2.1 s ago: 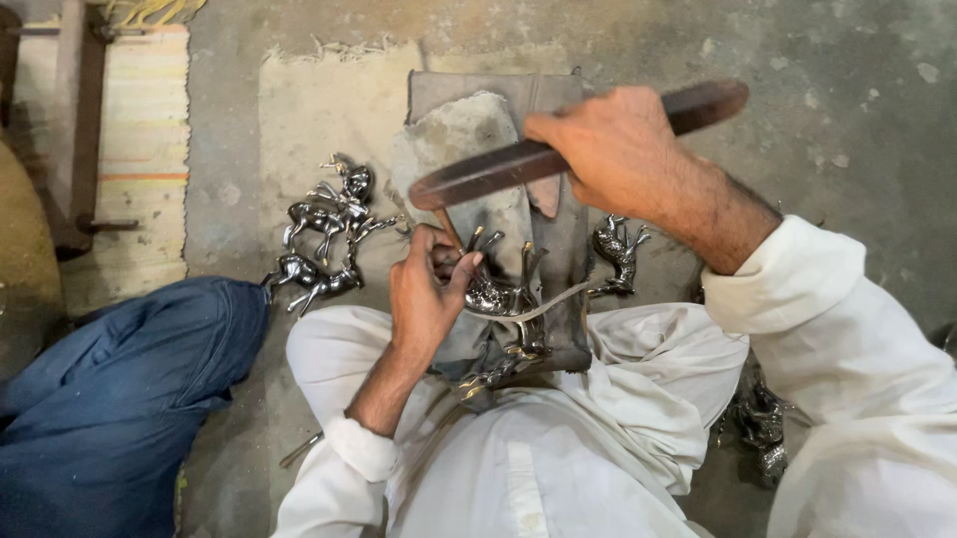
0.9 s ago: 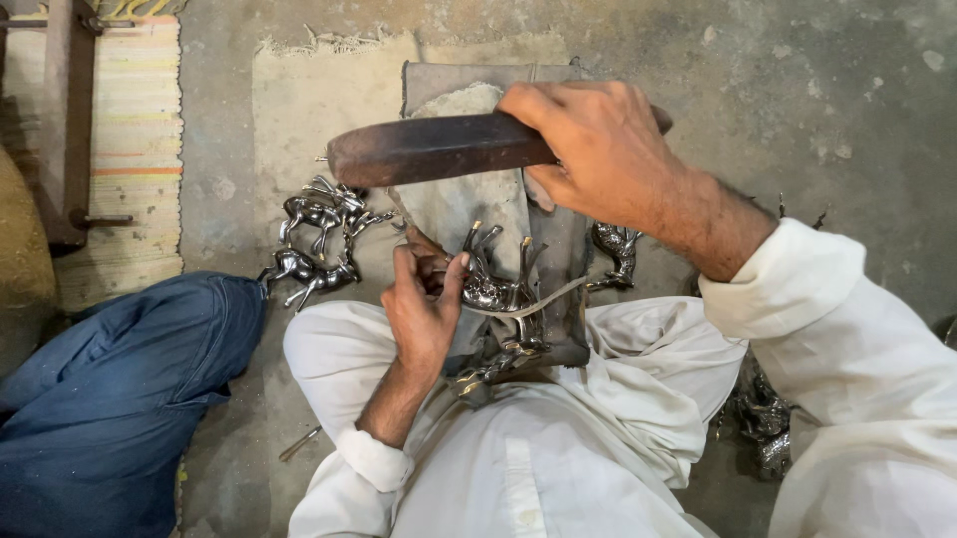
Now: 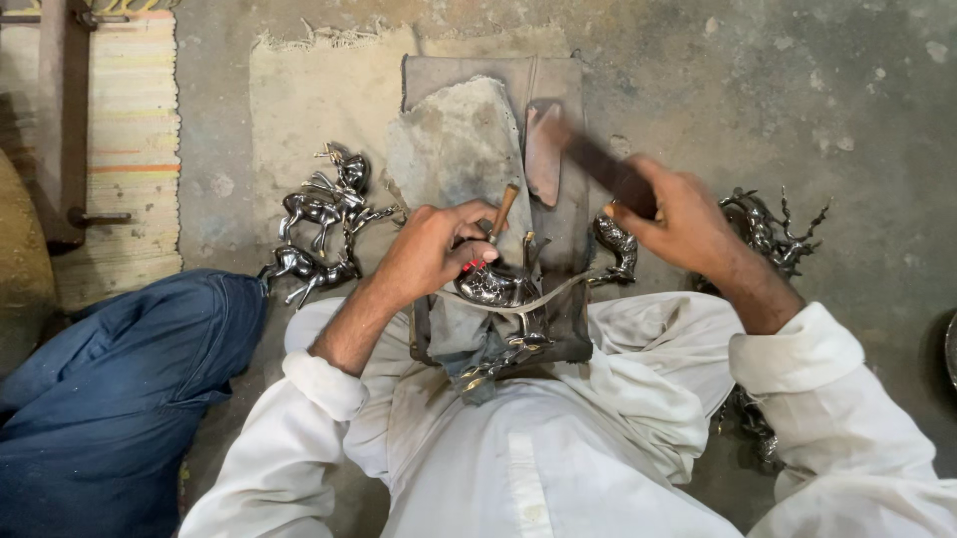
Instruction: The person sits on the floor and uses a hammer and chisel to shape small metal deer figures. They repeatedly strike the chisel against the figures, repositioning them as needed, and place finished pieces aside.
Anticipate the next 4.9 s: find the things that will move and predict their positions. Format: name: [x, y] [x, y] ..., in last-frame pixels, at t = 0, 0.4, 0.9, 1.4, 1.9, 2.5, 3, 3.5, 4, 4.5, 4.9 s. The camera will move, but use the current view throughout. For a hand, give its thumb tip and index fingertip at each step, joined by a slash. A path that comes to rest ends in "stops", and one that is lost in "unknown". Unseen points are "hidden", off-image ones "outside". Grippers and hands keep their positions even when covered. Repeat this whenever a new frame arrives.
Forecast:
dark wooden mallet bar: [628, 185] [616, 168] [571, 124] [612, 148] [554, 151] [601, 180] [643, 227] [619, 288] [587, 312] [616, 257] [639, 280]
small wooden-handled chisel: [498, 224] [487, 220] [470, 221] [471, 223] [443, 246] [419, 239] [505, 239] [469, 238] [474, 241] [497, 231] [539, 254]
left hand: [497, 254]/[499, 220] [489, 248]/[481, 222] [483, 245]/[466, 220] [484, 245]/[465, 224] [472, 259]/[442, 253] [447, 245]/[426, 237] [502, 267]/[507, 233] [485, 264]/[471, 238] [490, 263]/[476, 240] [503, 259]/[491, 230] [522, 280]/[533, 251]
right hand: [609, 217]/[613, 183] [614, 189]/[601, 159] [575, 155]/[579, 118] [609, 169]/[569, 129] [547, 185]/[518, 141] [603, 210]/[574, 168] [616, 250]/[638, 218] [604, 309]/[615, 276] [566, 337]/[567, 310] [593, 286]/[607, 259] [608, 297]/[626, 272]

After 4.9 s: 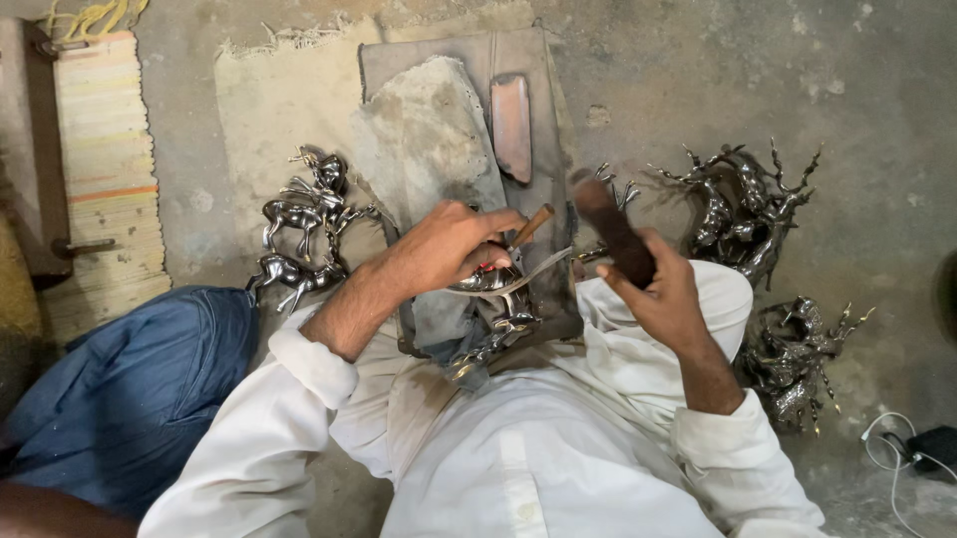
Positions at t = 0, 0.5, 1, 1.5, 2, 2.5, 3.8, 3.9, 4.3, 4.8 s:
dark wooden mallet bar: [631, 251] [645, 270] [613, 169] [600, 207] [589, 204] [645, 191] [661, 263] [678, 249] [648, 274] [670, 254]
small wooden-handled chisel: [523, 235] [500, 210] [465, 232] [439, 234] [455, 256] [472, 247] [523, 244] [527, 241] [521, 246] [533, 241]
left hand: [509, 263]/[517, 232] [497, 240]/[495, 207] [480, 250]/[459, 226] [464, 252]/[445, 236] [473, 262]/[446, 258] [493, 257]/[471, 245] [514, 267]/[522, 235] [514, 268]/[523, 231] [513, 269]/[523, 239] [515, 267]/[528, 232]
right hand: [601, 271]/[617, 244] [636, 286]/[634, 249] [587, 190]/[605, 159] [587, 236]/[598, 201] [579, 193]/[584, 167] [637, 217]/[616, 176] [637, 280]/[659, 261] [642, 259]/[665, 245] [647, 287]/[649, 256] [633, 267]/[652, 250]

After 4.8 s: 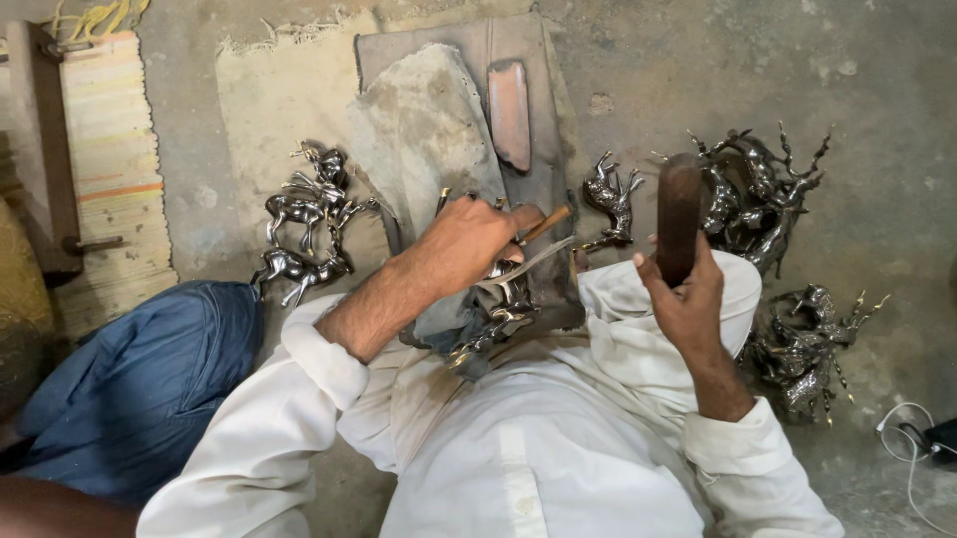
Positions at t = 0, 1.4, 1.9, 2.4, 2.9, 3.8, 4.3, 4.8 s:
dark wooden mallet bar: [676, 242] [626, 184] [661, 193] [661, 237] [649, 242] [628, 141] [680, 168] [672, 199]
small wooden-handled chisel: [535, 232] [491, 238] [518, 227] [530, 236] [464, 219] [491, 218] [524, 227] [518, 228]
left hand: [518, 258]/[530, 222] [497, 254]/[481, 240] [509, 251]/[511, 221] [523, 257]/[527, 229] [484, 237]/[461, 219] [500, 241]/[484, 212] [511, 258]/[517, 225] [512, 254]/[517, 219]
right hand: [638, 256]/[658, 239] [619, 198]/[610, 162] [668, 213]/[668, 186] [662, 250]/[665, 224] [637, 257]/[648, 235] [630, 167]/[620, 127] [643, 199]/[663, 169] [647, 219]/[662, 180]

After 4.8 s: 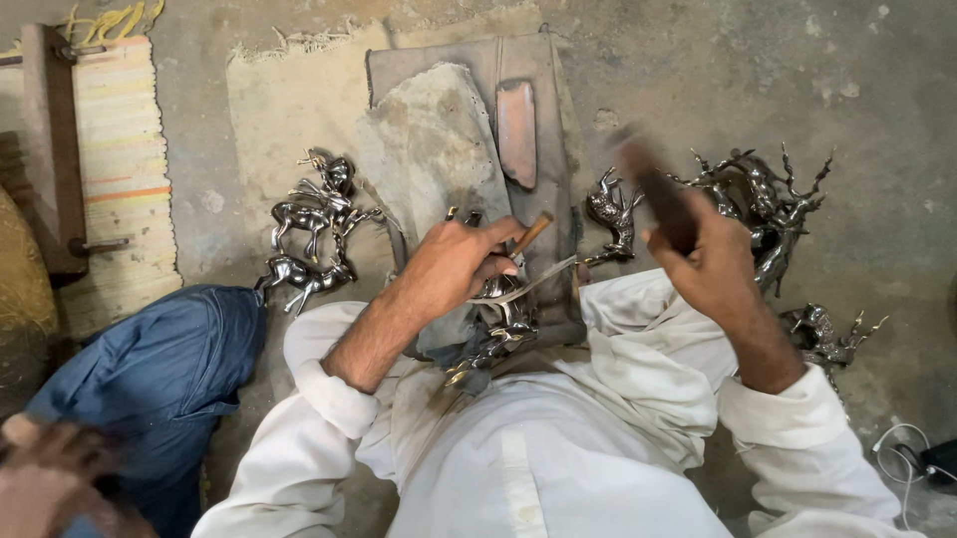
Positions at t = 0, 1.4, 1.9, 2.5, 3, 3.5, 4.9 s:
dark wooden mallet bar: [674, 217] [629, 228] [632, 186] [647, 208] [625, 232] [613, 197] [659, 225]
small wooden-handled chisel: [522, 242] [485, 219] [505, 225] [514, 226] [475, 243] [470, 263] [528, 245]
left hand: [515, 267]/[521, 233] [495, 247]/[481, 219] [506, 254]/[500, 227] [508, 257]/[515, 219] [495, 262]/[470, 240] [497, 263]/[473, 252] [521, 274]/[528, 238]
right hand: [649, 236]/[665, 198] [618, 247]/[630, 223] [629, 209]/[624, 174] [631, 236]/[640, 203] [619, 251]/[616, 217] [611, 212]/[590, 180] [648, 248]/[666, 219]

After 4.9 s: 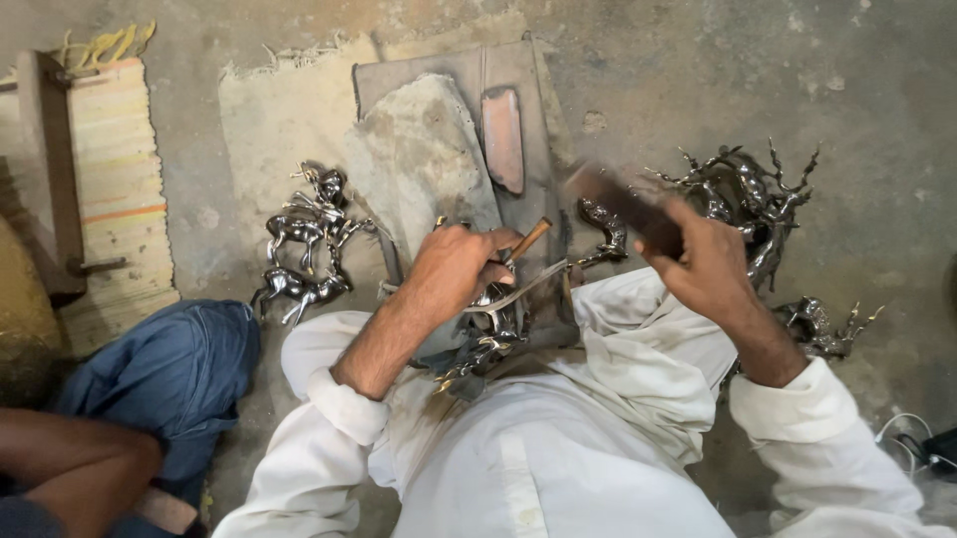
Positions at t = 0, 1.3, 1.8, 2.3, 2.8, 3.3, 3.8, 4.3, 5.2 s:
dark wooden mallet bar: [650, 224] [622, 289] [640, 245] [623, 271] [607, 232] [633, 223] [637, 226] [626, 323] [591, 371]
small wooden-handled chisel: [520, 248] [518, 248] [525, 248] [524, 262] [485, 243] [508, 241] [518, 248] [421, 274] [441, 443]
left hand: [515, 277]/[521, 242] [509, 275]/[520, 234] [511, 275]/[519, 241] [507, 287]/[518, 260] [493, 262]/[476, 233] [504, 265]/[502, 231] [508, 274]/[519, 239] [435, 268]/[438, 281] [498, 411]/[486, 387]
right hand: [641, 247]/[657, 217] [617, 309]/[619, 272] [614, 266]/[627, 246] [622, 299]/[628, 261] [605, 252]/[610, 222] [638, 242]/[620, 203] [623, 254]/[634, 225] [598, 327]/[607, 313] [590, 301]/[598, 292]

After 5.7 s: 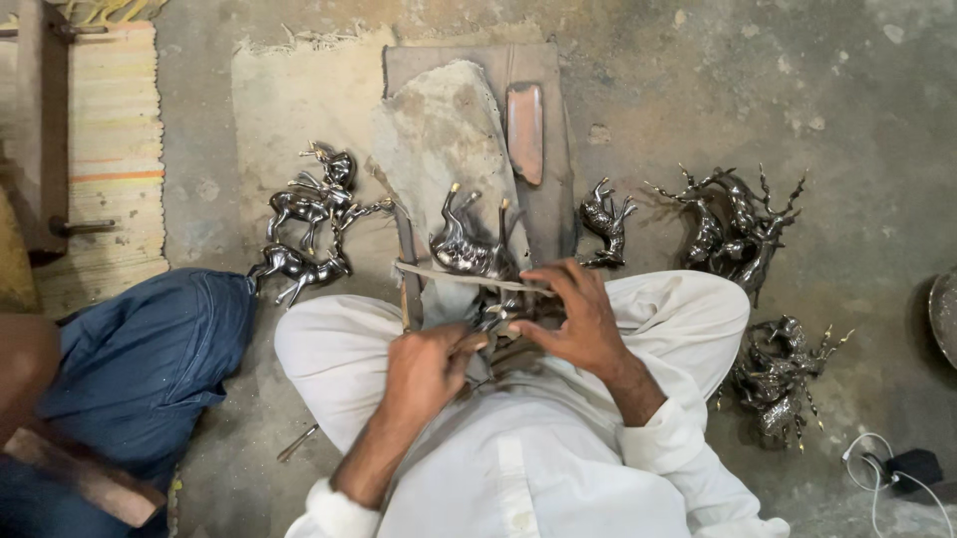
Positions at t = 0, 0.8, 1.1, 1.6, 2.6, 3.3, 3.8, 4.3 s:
dark wooden mallet bar: hidden hidden hidden hidden [626, 265] [666, 212] [634, 147] [629, 182]
small wooden-handled chisel: [467, 347] [492, 307] [452, 289] [400, 271] [518, 211] [521, 221] [502, 216] [498, 214]
metal deer figure with gold hooves: [474, 259] [477, 251] [478, 250] [494, 254] stops
grey holding strap: [481, 279] [497, 308] [494, 303] [503, 308] [504, 317] stops
left hand: [463, 352]/[465, 343] [482, 318]/[478, 309] [472, 306]/[455, 279] [408, 276]/[408, 267] [516, 242]/[509, 212] [516, 247]/[516, 222] [507, 242]/[494, 219] [506, 239]/[490, 214]
right hand: [510, 330]/[526, 273] [511, 318]/[539, 301] [515, 324]/[534, 294] [578, 260]/[579, 243] [620, 304]/[607, 280] [639, 239]/[658, 210] [626, 188]/[637, 159] [609, 225]/[622, 194]

